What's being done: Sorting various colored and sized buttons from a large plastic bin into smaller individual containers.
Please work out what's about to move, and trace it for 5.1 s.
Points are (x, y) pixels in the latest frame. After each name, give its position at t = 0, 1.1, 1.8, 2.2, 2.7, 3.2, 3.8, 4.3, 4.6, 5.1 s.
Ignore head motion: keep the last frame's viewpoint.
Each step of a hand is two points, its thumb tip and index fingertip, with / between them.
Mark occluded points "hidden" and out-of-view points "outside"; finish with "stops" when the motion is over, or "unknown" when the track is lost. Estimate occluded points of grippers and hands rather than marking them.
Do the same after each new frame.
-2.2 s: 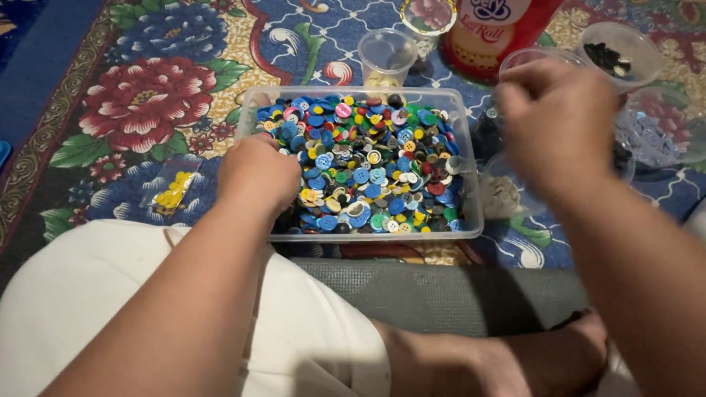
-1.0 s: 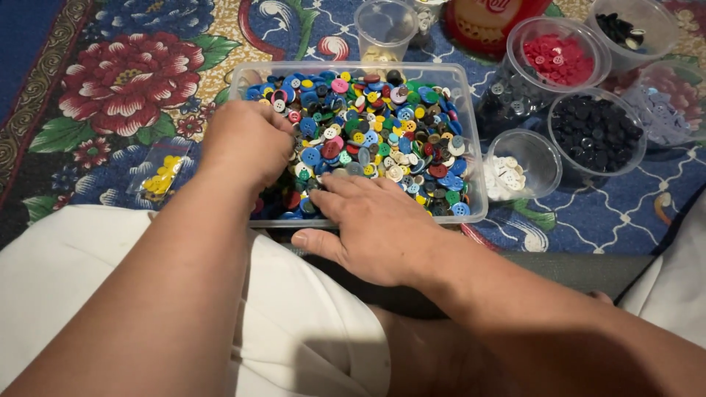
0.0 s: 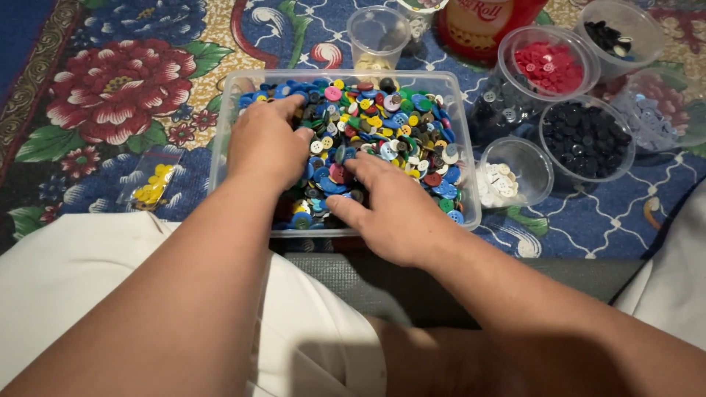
dark grey button: hidden hidden hidden hidden hidden hidden hidden (376, 108) (372, 117) (543, 54)
left hand: (304, 134)/(300, 105) (323, 132)/(326, 130) (343, 171)/(338, 182) (313, 162)/(329, 160) (281, 138)/(293, 132) (315, 141)/(319, 135) (326, 145)/(316, 143) (357, 116)/(360, 108) (352, 117)/(358, 100) (304, 134)/(303, 149)
right hand: (333, 199)/(350, 166) (337, 200)/(347, 165) (361, 172)/(359, 169) (428, 116)/(420, 112) (554, 54)/(550, 39) (415, 143)/(406, 130) (391, 175)/(387, 167) (392, 104)/(373, 125) (382, 118)/(377, 125) (561, 52)/(553, 45)

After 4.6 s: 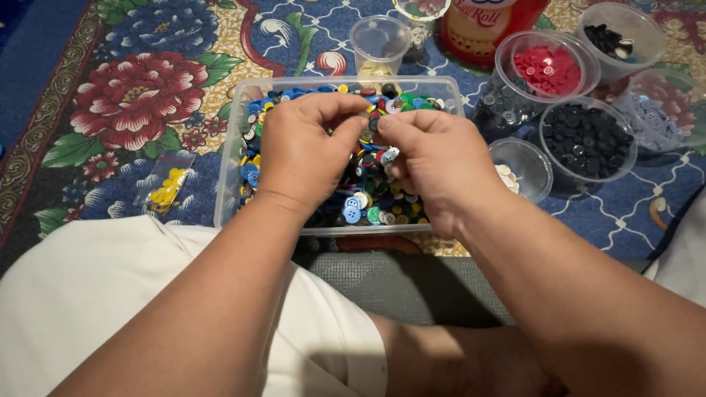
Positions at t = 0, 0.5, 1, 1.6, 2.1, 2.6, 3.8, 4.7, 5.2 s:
dark grey button: (376, 124) (544, 60) hidden hidden hidden hidden hidden hidden hidden
dark grey button: hidden hidden hidden hidden hidden hidden (349, 141) (365, 148) (533, 54)
left hand: (357, 124)/(362, 107) (310, 141)/(309, 155) (310, 148)/(316, 156) (295, 96)/(314, 96) (273, 151)/(288, 150) (304, 162)/(306, 149) (333, 129)/(333, 144) (315, 149)/(313, 140) (267, 153)/(279, 154)
right hand: (386, 125)/(381, 132) (562, 58)/(554, 51) (354, 198)/(344, 192) (300, 227)/(312, 201) (330, 202)/(343, 173) (343, 194)/(353, 167) (361, 169)/(353, 145) (378, 139)/(365, 155) (547, 42)/(539, 58)

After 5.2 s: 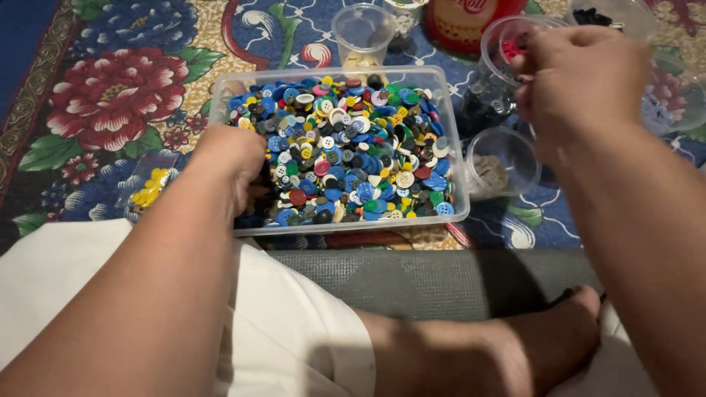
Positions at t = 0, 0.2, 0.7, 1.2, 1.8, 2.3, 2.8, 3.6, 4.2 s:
dark grey button: (523, 42) (541, 50) hidden hidden hidden hidden hidden hidden hidden
left hand: (256, 150)/(269, 150) (253, 147)/(254, 159) (291, 155)/(291, 157) (265, 146)/(272, 140) (259, 174)/(250, 177) (285, 164)/(293, 177) (356, 140)/(334, 117) (272, 160)/(265, 156) (302, 125)/(300, 117)
right hand: (537, 29)/(529, 45) (561, 34)/(545, 50) (525, 46)/(514, 33) (375, 146)/(364, 143) (330, 235)/(331, 224) (308, 257)/(324, 224) (322, 245)/(347, 236) (336, 227)/(334, 193) (338, 226)/(332, 196)

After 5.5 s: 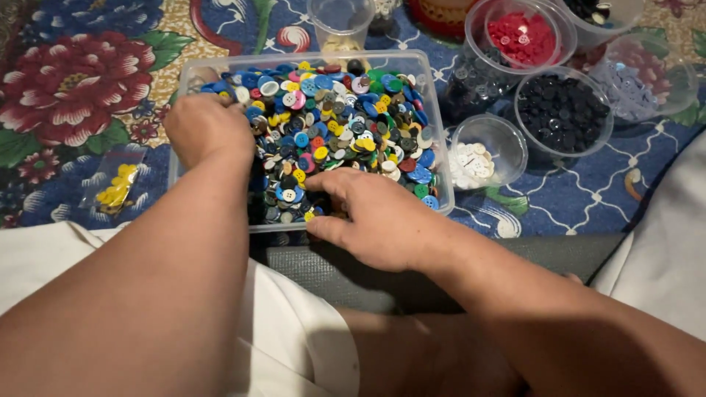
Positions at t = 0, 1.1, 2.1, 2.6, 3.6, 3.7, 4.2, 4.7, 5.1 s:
dark grey button: hidden (373, 125) outside hidden hidden hidden hidden hidden hidden
left hand: (236, 115)/(230, 107) (353, 141)/(360, 133) (339, 115)/(337, 122) (330, 122)/(345, 124) (282, 142)/(288, 144) (261, 147)/(263, 143) (301, 171)/(293, 169) (260, 135)/(262, 142) (306, 138)/(301, 136)
right hand: (316, 225)/(309, 188) (385, 145)/(380, 136) (523, 1)/(523, 13) (527, 24)/(518, 13) (531, 25)/(528, 25) (528, 33)/(523, 27) (362, 172)/(351, 162) (356, 186)/(349, 182) (356, 188)/(348, 182)

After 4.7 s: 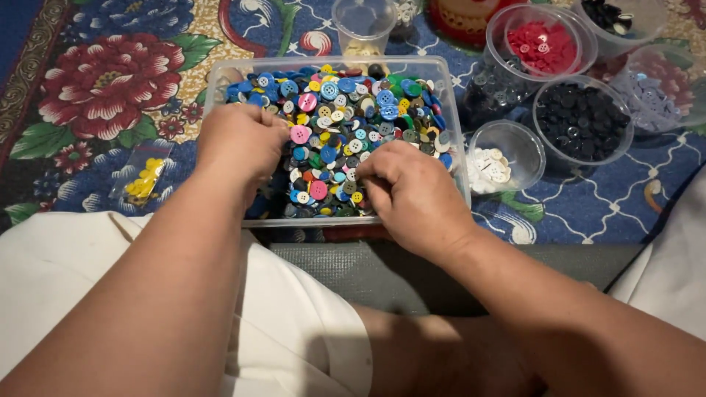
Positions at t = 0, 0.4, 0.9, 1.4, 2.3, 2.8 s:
left hand: (282, 134)/(284, 141) (326, 139)/(321, 137) (318, 129)/(324, 143) (323, 135)/(342, 117) (261, 177)/(248, 183) (272, 173)/(272, 176)
right hand: (373, 185)/(367, 181) (373, 187)/(366, 181) (370, 161)/(364, 147) (411, 109)/(407, 111) (440, 109)/(420, 89) (381, 191)/(372, 179)

